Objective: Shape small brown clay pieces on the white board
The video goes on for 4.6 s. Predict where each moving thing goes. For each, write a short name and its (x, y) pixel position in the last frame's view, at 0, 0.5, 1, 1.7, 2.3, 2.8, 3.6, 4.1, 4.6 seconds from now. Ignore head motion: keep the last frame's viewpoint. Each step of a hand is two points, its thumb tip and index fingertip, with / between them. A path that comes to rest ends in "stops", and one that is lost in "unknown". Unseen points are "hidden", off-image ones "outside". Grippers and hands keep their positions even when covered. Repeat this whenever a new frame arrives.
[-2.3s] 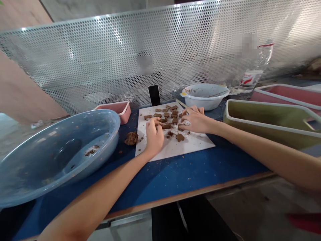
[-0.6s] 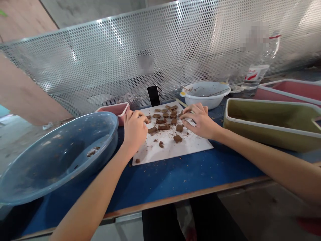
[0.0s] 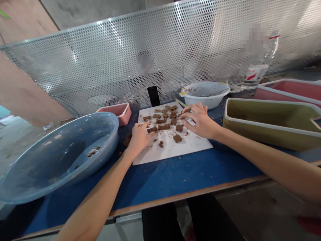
oblong brown clay piece: (152, 130) (153, 130) (153, 130) (162, 137) (169, 148) (171, 151) stops
left hand: (152, 132)/(151, 125) (152, 132)/(151, 123) (152, 131)/(153, 122) (163, 134)/(164, 131) (172, 142)/(173, 139) (168, 140)/(172, 136) (159, 141)/(164, 140) (156, 140)/(164, 140) (157, 139)/(164, 140)
right hand: (182, 120)/(179, 120) (182, 121)/(179, 122) (181, 122)/(178, 123) (174, 139)/(170, 131) (173, 149)/(171, 144) (176, 152)/(175, 147) (179, 157)/(171, 156) (179, 157)/(173, 157) (178, 155)/(174, 153)

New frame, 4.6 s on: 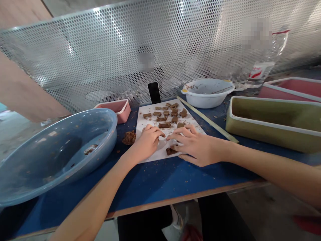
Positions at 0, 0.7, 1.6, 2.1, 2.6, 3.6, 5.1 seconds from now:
oblong brown clay piece: (172, 151) (173, 150) (174, 151) (174, 152) (176, 148) (171, 136) (172, 133)
left hand: (157, 137)/(165, 139) (158, 137)/(165, 139) (158, 137)/(165, 138) (160, 137)/(165, 139) (175, 153)/(173, 145) (178, 142)/(174, 140) (179, 138)/(174, 129)
right hand: (180, 155)/(175, 152) (177, 157)/(175, 148) (177, 155)/(181, 150) (179, 154)/(183, 150) (181, 149)/(182, 145) (174, 146)/(176, 132) (176, 140)/(177, 136)

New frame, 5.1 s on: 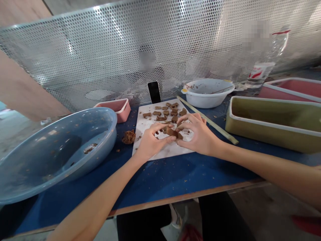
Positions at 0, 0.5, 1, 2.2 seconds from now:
oblong brown clay piece: (172, 133) (172, 133) (173, 134) (191, 120)
left hand: (178, 137)/(173, 128) (176, 138)/(173, 125) (173, 138)/(172, 126) (191, 124)/(192, 117)
right hand: (175, 140)/(176, 135) (175, 138)/(178, 133) (176, 138)/(178, 134) (191, 123)/(195, 122)

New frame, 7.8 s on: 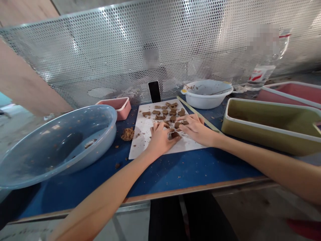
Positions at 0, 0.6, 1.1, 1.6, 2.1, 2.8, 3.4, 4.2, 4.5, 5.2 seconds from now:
left hand: (180, 138)/(175, 134) (180, 138)/(175, 137) (181, 139)/(174, 134) (180, 138)/(174, 136) (175, 138)/(173, 135) (178, 137)/(172, 138) (178, 137)/(172, 137) (161, 133)/(169, 127) (163, 132)/(171, 129) (164, 131)/(171, 129)
right hand: (178, 125)/(176, 129) (179, 126)/(178, 129) (178, 133)/(176, 136) (179, 137)/(177, 139) (175, 141)/(170, 139) (177, 139)/(171, 139) (176, 140)/(171, 139) (176, 140)/(174, 133) stops

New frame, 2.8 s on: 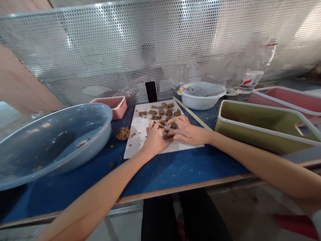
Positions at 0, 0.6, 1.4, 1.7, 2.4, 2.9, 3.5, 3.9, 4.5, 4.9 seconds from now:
left hand: (174, 137)/(167, 138) (173, 137)/(168, 137) (157, 132)/(165, 127) (159, 132)/(167, 129) (160, 131)/(167, 129) (159, 131)/(166, 129) (172, 144)/(175, 137) (171, 141)/(172, 127) (171, 139)/(170, 124) (170, 140)/(171, 124)
right hand: (172, 139)/(167, 139) (172, 139)/(166, 139) (172, 140)/(169, 133) (172, 139)/(170, 135) (171, 140)/(170, 135) (173, 144)/(166, 135) (177, 135)/(176, 136) (176, 131)/(173, 131) (180, 145)/(172, 142) (177, 143)/(173, 142)

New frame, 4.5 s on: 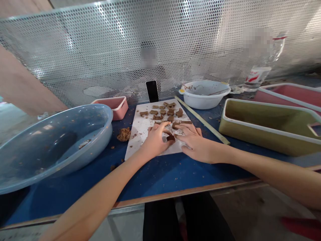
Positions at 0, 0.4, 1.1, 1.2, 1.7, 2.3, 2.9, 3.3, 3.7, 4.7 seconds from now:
left hand: (173, 140)/(172, 124) (172, 141)/(172, 125) (172, 141)/(173, 125) (172, 141)/(173, 125) (174, 139)/(172, 124) (160, 127)/(163, 120) (160, 129)/(165, 123) (171, 142)/(169, 138) (172, 144)/(171, 143) (169, 142)/(168, 122)
right hand: (182, 146)/(174, 143) (180, 144)/(174, 143) (176, 140)/(175, 142) (177, 142)/(174, 142) (176, 138)/(176, 137) (165, 142)/(175, 137) (169, 142)/(171, 140) (176, 141)/(176, 139) (178, 144)/(174, 141) (175, 144)/(172, 140)

